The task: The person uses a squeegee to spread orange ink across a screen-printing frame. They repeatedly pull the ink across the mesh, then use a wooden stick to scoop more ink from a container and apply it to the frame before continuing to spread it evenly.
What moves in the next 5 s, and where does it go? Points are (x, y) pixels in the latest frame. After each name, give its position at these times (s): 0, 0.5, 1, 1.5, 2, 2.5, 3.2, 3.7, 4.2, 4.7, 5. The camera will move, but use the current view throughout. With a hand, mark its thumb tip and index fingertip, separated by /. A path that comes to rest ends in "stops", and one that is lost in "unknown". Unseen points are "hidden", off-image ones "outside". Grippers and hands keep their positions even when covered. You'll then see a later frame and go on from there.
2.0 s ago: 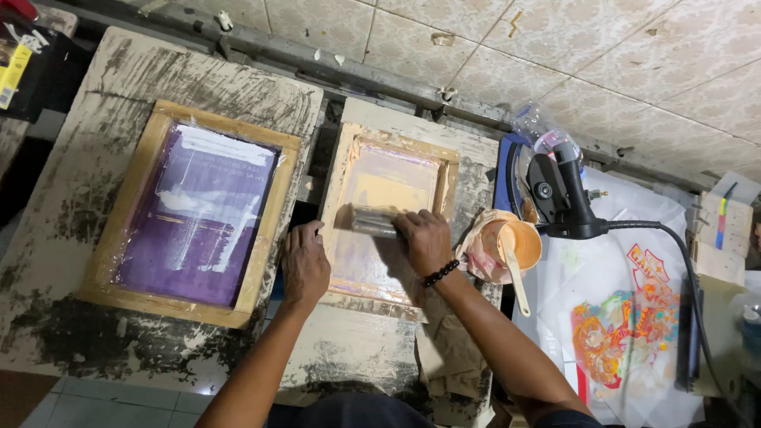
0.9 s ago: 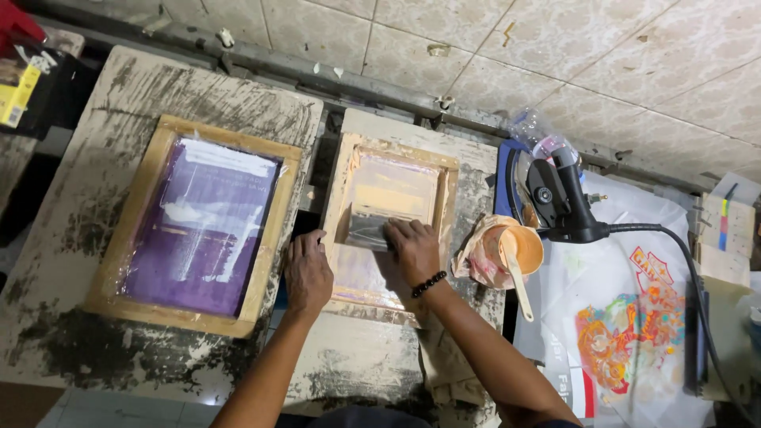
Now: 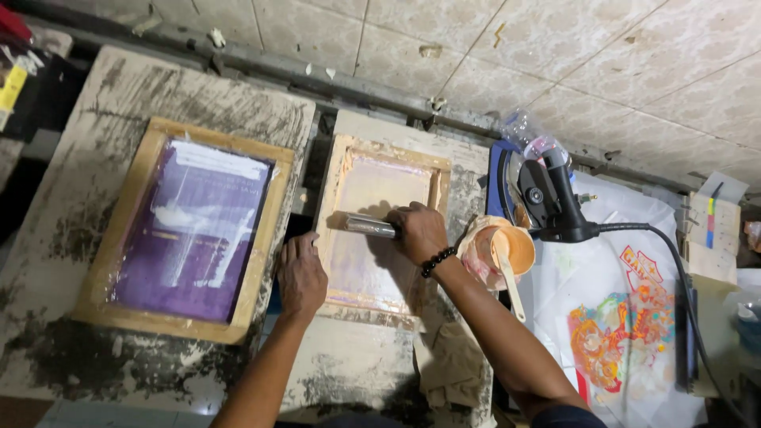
dark-handled squeegee: (378, 227) (381, 222) (371, 240) (369, 244) (378, 182) (374, 209) (373, 171) (366, 239) (365, 237) (363, 235) (372, 206)
right hand: (398, 234)/(393, 227) (399, 228)/(397, 225) (390, 244)/(387, 241) (381, 244)/(379, 244) (396, 195)/(396, 188) (391, 216)/(394, 213) (386, 184)/(386, 177) (384, 248)/(388, 243) (381, 246)/(384, 242) (382, 239)/(381, 239) (389, 214)/(391, 215)

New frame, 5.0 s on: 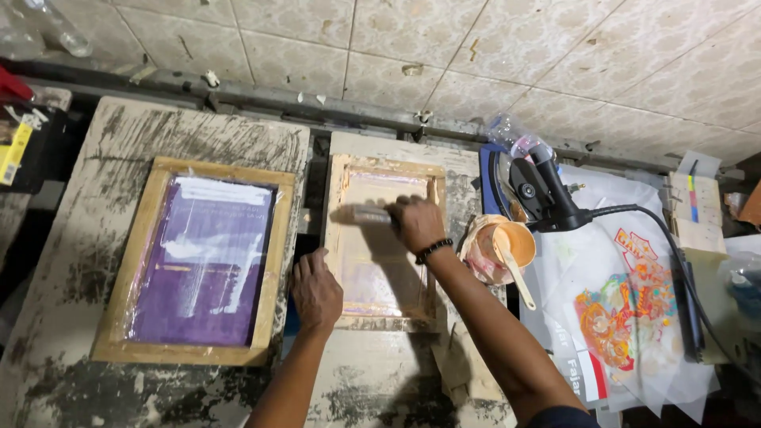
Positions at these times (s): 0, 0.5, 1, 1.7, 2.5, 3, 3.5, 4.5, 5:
dark-handled squeegee: (376, 215) (375, 207) (376, 259) (383, 233) (381, 242) (382, 250) (379, 216) (383, 200) (377, 265)
right hand: (393, 221)/(395, 222) (395, 217)/(396, 208) (390, 261)/(390, 257) (398, 240)/(395, 234) (398, 250)/(398, 247) (400, 253)/(396, 252) (396, 217)/(393, 215) (401, 210)/(403, 205) (398, 262)/(395, 265)

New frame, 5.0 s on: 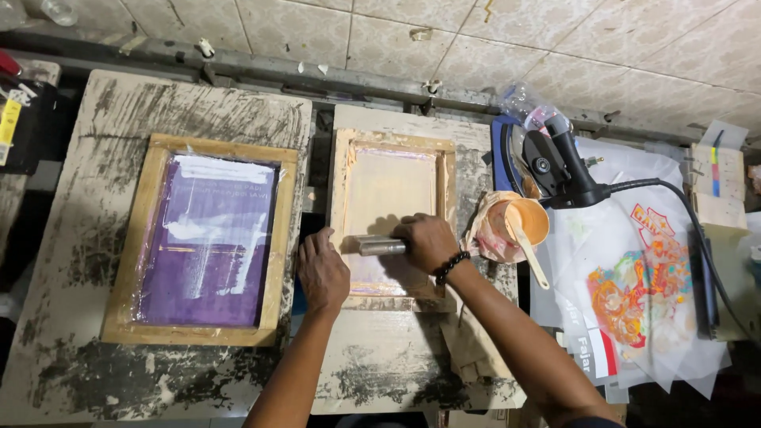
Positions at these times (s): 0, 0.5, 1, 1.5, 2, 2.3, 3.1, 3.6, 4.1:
dark-handled squeegee: (385, 246) (386, 246) (389, 183) (388, 194) (387, 202) (385, 180) (382, 235) (386, 172) (395, 215)
right hand: (407, 243)/(404, 246) (398, 247)/(391, 241) (410, 194)/(408, 186) (406, 199)/(398, 193) (407, 212)/(407, 209) (404, 192)/(404, 182) (389, 237)/(387, 231) (404, 178)/(405, 171) (408, 233)/(408, 221)

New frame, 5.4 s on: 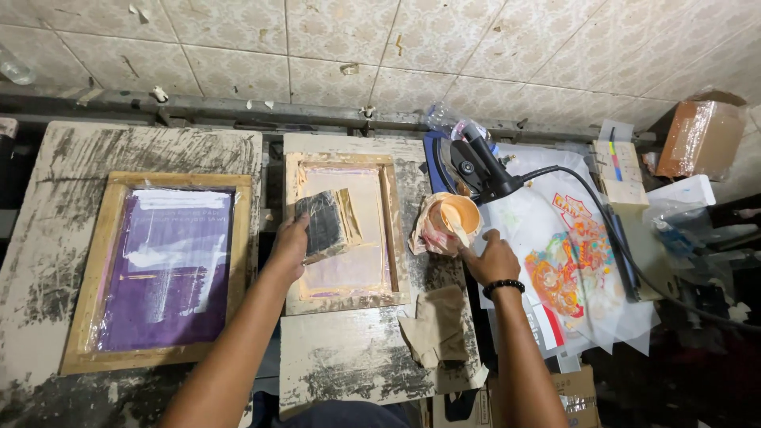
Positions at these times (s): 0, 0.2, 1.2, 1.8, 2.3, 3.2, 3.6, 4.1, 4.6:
dark-handled squeegee: (326, 224) (327, 219) (326, 205) (325, 206) (325, 210) (321, 238) (307, 238) (304, 241) (301, 239)
flat wooden stick: (459, 232) (461, 232) (396, 248) (394, 246) (388, 220) (385, 194) (376, 206) (350, 218) (366, 218)
left hand: (307, 217)/(307, 221) (306, 211)/(301, 213) (307, 194)/(298, 187) (304, 195)/(299, 186) (292, 199)/(292, 180) (292, 226)/(284, 212) (282, 229)/(274, 214) stops
right hand: (459, 246)/(483, 240) (463, 250)/(475, 239) (429, 255)/(420, 252) (424, 253)/(413, 246) (417, 231)/(409, 221) (404, 202)/(403, 194) (388, 224)/(397, 220) (374, 245)/(369, 230) (380, 257)/(377, 237)

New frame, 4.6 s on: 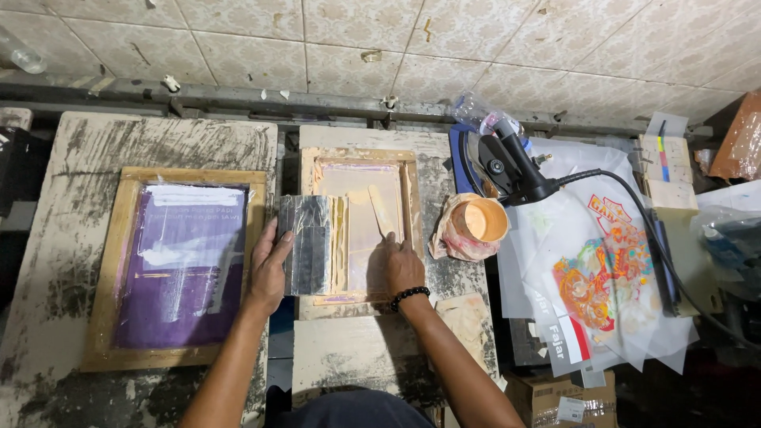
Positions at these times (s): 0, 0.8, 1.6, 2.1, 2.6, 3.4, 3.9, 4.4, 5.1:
dark-handled squeegee: (312, 245) (314, 247) (307, 231) (305, 229) (300, 219) (320, 236) (319, 242) (316, 247) (298, 231)
flat wooden stick: (382, 216) (383, 215) (397, 247) (354, 234) (353, 228) (405, 220) (397, 233) (388, 284) (396, 257)
left hand: (292, 233)/(279, 216) (290, 238)/(277, 219) (281, 223)/(271, 203) (282, 221)/(270, 204) (278, 211)/(263, 191) (298, 222)/(285, 205) (297, 226)/(294, 210) (296, 229)/(286, 216) (270, 221)/(264, 208)
right hand: (395, 259)/(392, 237) (395, 257)/(394, 235) (410, 288)/(408, 268) (363, 260)/(362, 243) (373, 259)/(360, 245) (439, 251)/(430, 243) (434, 253)/(424, 242) (430, 298)/(417, 289) (430, 278)/(420, 278)

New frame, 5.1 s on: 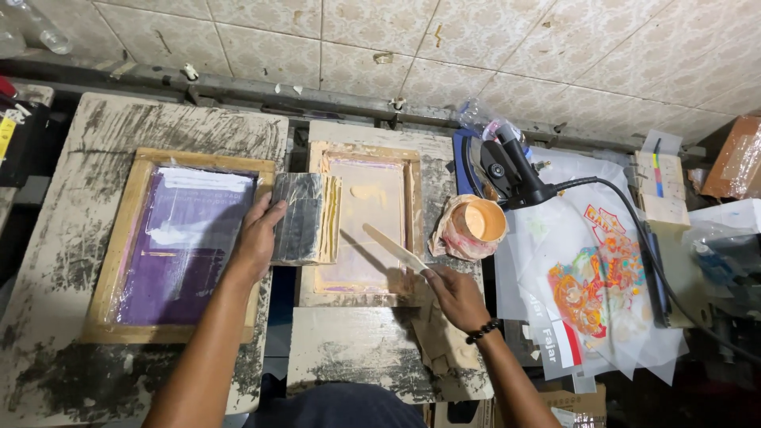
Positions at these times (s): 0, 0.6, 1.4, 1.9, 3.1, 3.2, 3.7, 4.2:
dark-handled squeegee: (304, 219) (296, 206) (342, 242) (337, 239) (327, 236) (321, 232) (298, 225) (297, 220)
flat wooden stick: (397, 250) (365, 235) (422, 231) (415, 226) (414, 294) (425, 277) (363, 233) (361, 238)
left hand: (279, 206)/(273, 196) (271, 198)/(260, 191) (351, 252)/(349, 245) (340, 250)/(344, 242) (328, 238)/(331, 231) (324, 238)/(324, 227) (302, 223)/(299, 224) (302, 216)/(298, 219)
right hand: (430, 270)/(420, 271) (389, 259)/(382, 245) (453, 253)/(447, 251) (447, 246)/(440, 239) (449, 309)/(435, 314) (456, 298)/(451, 310) (396, 268)/(389, 245) (390, 278)/(381, 262)

